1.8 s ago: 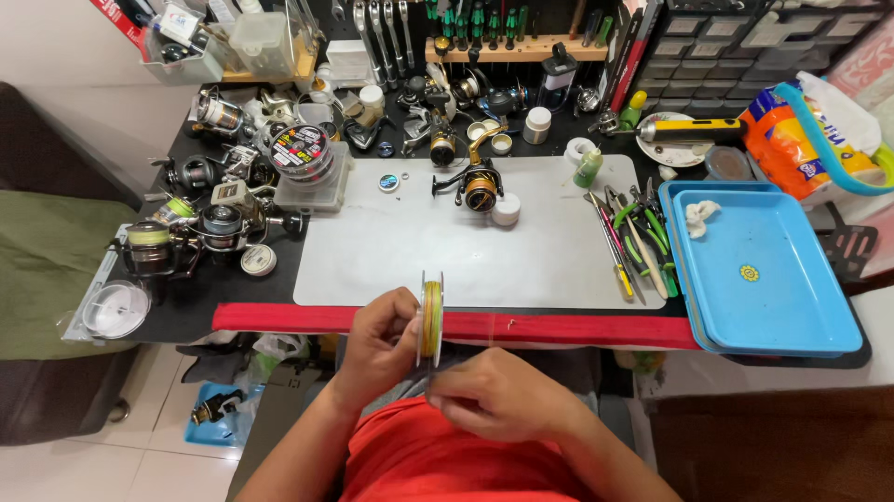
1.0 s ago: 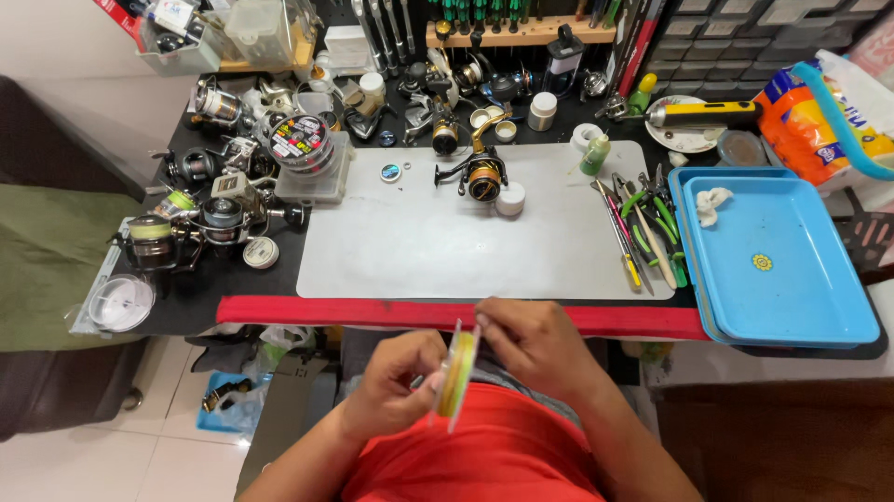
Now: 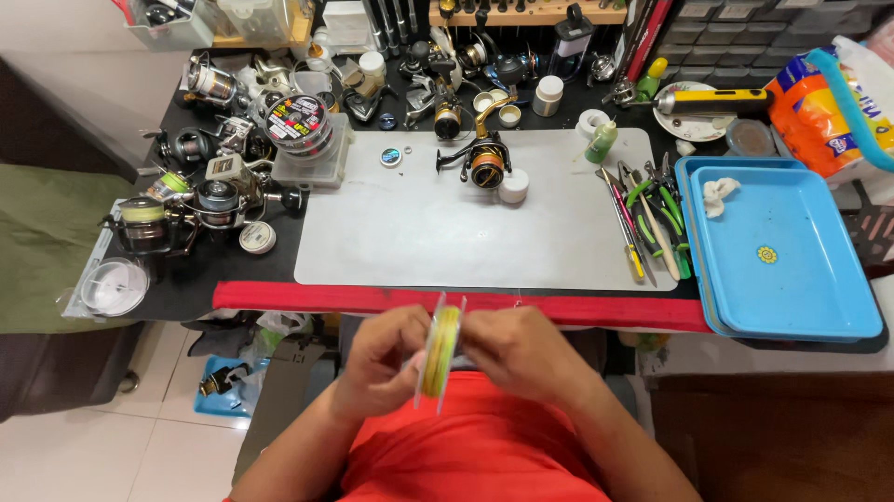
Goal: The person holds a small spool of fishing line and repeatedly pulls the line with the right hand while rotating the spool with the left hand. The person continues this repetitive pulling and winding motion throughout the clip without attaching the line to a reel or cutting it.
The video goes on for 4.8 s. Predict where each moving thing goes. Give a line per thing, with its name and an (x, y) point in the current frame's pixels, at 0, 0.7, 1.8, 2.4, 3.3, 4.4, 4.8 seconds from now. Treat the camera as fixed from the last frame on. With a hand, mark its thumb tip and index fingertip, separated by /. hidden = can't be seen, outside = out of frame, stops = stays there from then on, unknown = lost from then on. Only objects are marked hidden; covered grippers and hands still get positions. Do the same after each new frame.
clear plastic spool of multicolored fishing line: (440, 351) (454, 324) (467, 389) (437, 364) (459, 395) (435, 354) (456, 399)
left hand: (428, 353)/(417, 365) (445, 328)/(433, 334) (453, 389)/(442, 396) (419, 373)/(411, 374) (442, 398)/(430, 402) (418, 367)/(409, 367) (438, 403)/(427, 404)
right hand: (461, 346)/(463, 344) (469, 372)/(464, 378) (490, 323)/(486, 327) (452, 354)/(452, 354) (479, 323)/(477, 327) (437, 378)/(436, 382) (472, 327)/(470, 332)

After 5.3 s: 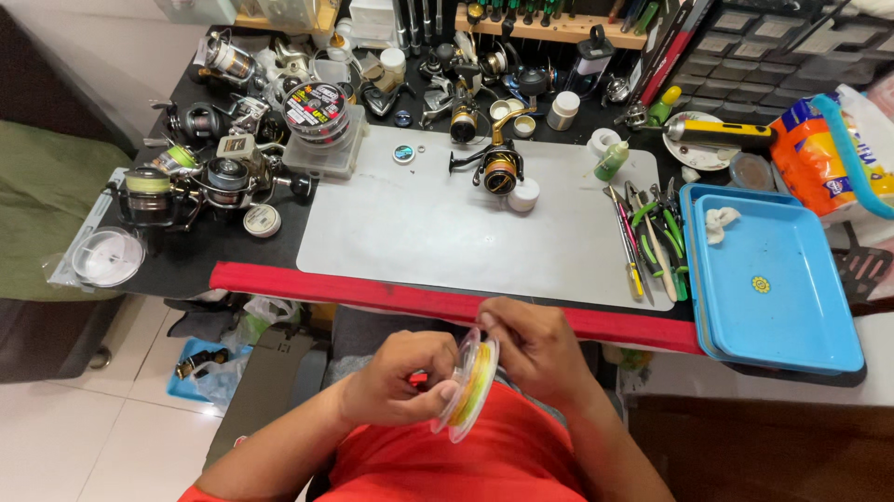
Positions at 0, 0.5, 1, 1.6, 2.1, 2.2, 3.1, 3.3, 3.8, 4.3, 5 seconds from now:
clear plastic spool of multicolored fishing line: (471, 385) (460, 391) (454, 387) (448, 333) (441, 334) (451, 301) (448, 338) (471, 332) (468, 326) (467, 327) (450, 381)
left hand: (454, 386)/(441, 390) (445, 391)/(431, 392) (438, 390)/(428, 392) (433, 339)/(418, 344) (427, 336)/(417, 344) (442, 301)/(427, 315) (435, 345)/(417, 352) (459, 335)/(447, 341) (459, 328)/(447, 336) (457, 331)/(443, 337) (440, 381)/(428, 388)
right hand: (487, 320)/(481, 324) (489, 315)/(482, 324) (489, 315)/(483, 322) (447, 357)/(442, 361) (450, 368)/(454, 373) (442, 395)/(444, 397) (461, 366)/(437, 359) (491, 376)/(480, 373) (492, 384)/(486, 389) (495, 388)/(486, 395) (477, 340)/(467, 336)

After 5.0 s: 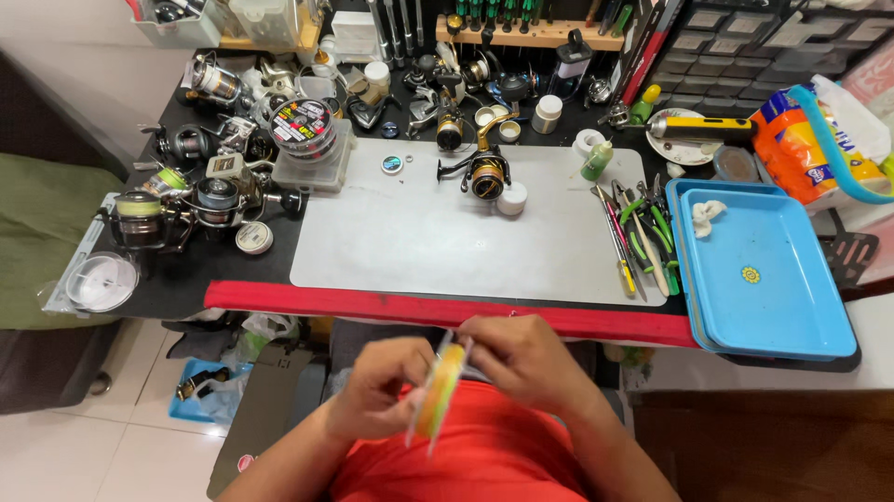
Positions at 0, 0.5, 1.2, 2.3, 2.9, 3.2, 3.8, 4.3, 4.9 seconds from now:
clear plastic spool of multicolored fishing line: (440, 390) (429, 397) (444, 322) (459, 376) (455, 393) (450, 339) (462, 388) (460, 390) (431, 332)
left hand: (429, 390)/(419, 398) (415, 402)/(414, 402) (436, 322)/(423, 334) (449, 375)/(437, 385) (441, 387)/(428, 396) (440, 341)/(425, 349) (451, 383)/(438, 392) (449, 387)/(434, 396) (421, 332)/(403, 345)
right hand: (467, 348)/(457, 345) (464, 356)/(449, 347) (459, 398)/(454, 403) (495, 337)/(486, 342) (478, 331)/(475, 340) (469, 371)/(468, 375) (495, 323)/(489, 325) (493, 323)/(489, 330) (439, 389)/(449, 394)

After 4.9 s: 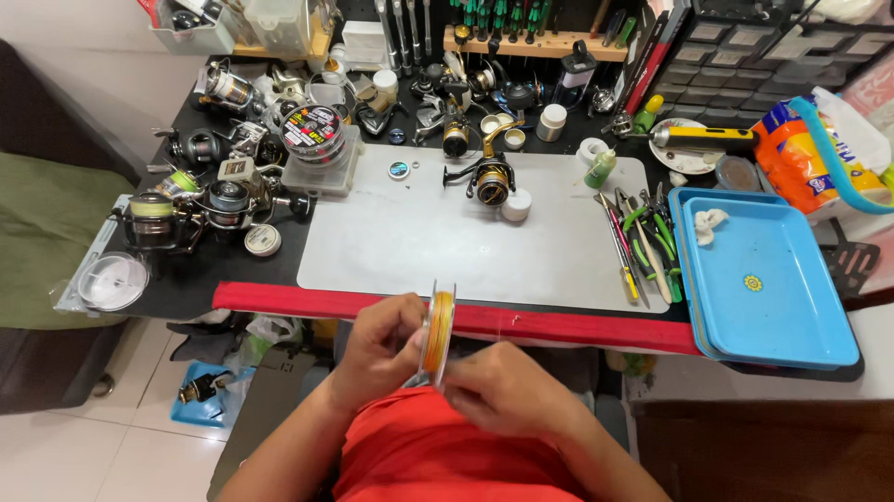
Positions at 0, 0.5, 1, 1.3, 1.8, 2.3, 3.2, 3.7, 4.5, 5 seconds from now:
clear plastic spool of multicolored fishing line: (437, 333) (440, 320) (441, 312) (467, 402) (461, 400) (451, 386) (463, 344) (455, 352) (431, 344) (436, 360)
left hand: (428, 332)/(409, 346) (431, 317)/(417, 332) (431, 312)/(415, 326) (456, 399)/(435, 405) (448, 398)/(432, 405) (435, 385)/(422, 394) (449, 346)/(437, 351) (442, 353)/(431, 363) (416, 349)/(408, 353) (424, 364)/(410, 369)
right hand: (444, 390)/(454, 395) (442, 390)/(456, 395) (443, 402)/(447, 410) (488, 321)/(484, 329) (474, 321)/(471, 327) (487, 302)/(484, 306) (505, 337)/(486, 331) (491, 355)/(476, 347) (424, 418)/(440, 424) (432, 423)/(440, 428)

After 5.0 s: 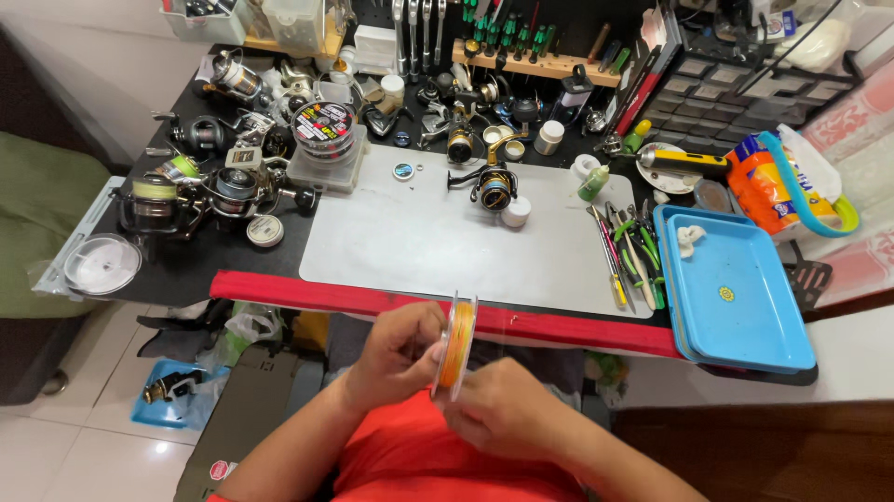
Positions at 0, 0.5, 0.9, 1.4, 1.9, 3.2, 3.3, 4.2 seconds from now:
clear plastic spool of multicolored fishing line: (455, 346) (453, 342) (466, 371) (460, 375) (456, 370) (480, 376) (467, 385) (483, 350)
left hand: (445, 348)/(428, 354) (442, 344)/(426, 347) (452, 376)/(438, 379) (447, 378)/(435, 379) (443, 376)/(432, 378) (469, 373)/(454, 381) (455, 385)/(442, 388) (474, 350)/(459, 358)
right hand: (444, 408)/(451, 413) (448, 399)/(458, 404) (474, 338)/(470, 335) (466, 347)/(462, 349) (456, 368)/(472, 376) (523, 345)/(514, 343) (503, 319)/(499, 318) (521, 348)/(508, 344)

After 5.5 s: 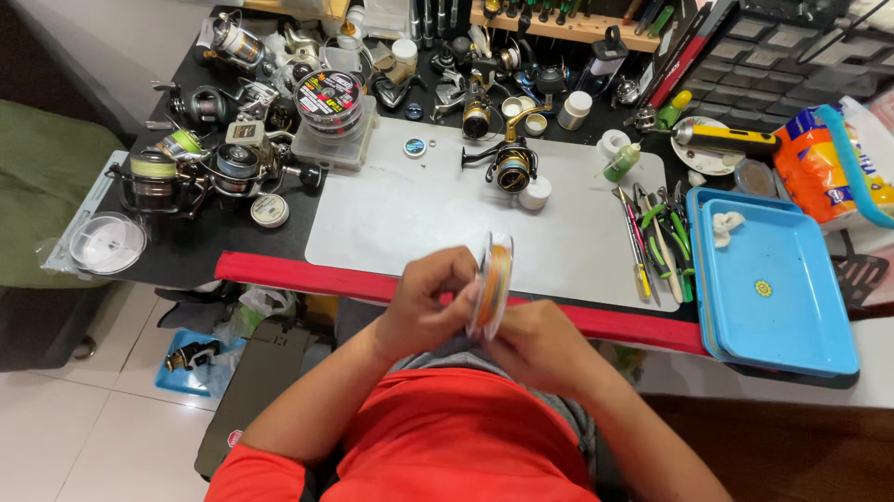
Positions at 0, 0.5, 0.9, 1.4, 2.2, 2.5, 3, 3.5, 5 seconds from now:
clear plastic spool of multicolored fishing line: (492, 287) (498, 259) (506, 301) (497, 288) (493, 260) (490, 275) (489, 280) (491, 286) (493, 296)
left hand: (478, 285)/(469, 295) (487, 257)/(480, 270) (495, 301)/(487, 309) (488, 290)/(479, 294) (485, 262)/(480, 272) (480, 273)/(473, 283) (482, 280)/(472, 287) (483, 285)/(470, 292) (486, 297)/(471, 302)
right hand: (481, 340)/(486, 342) (501, 306)/(502, 302) (530, 259)/(526, 258) (519, 263)/(517, 264) (513, 301)/(512, 304) (498, 283)/(504, 285) (503, 284)/(511, 280) (502, 287)/(515, 287) (506, 289)/(515, 291)

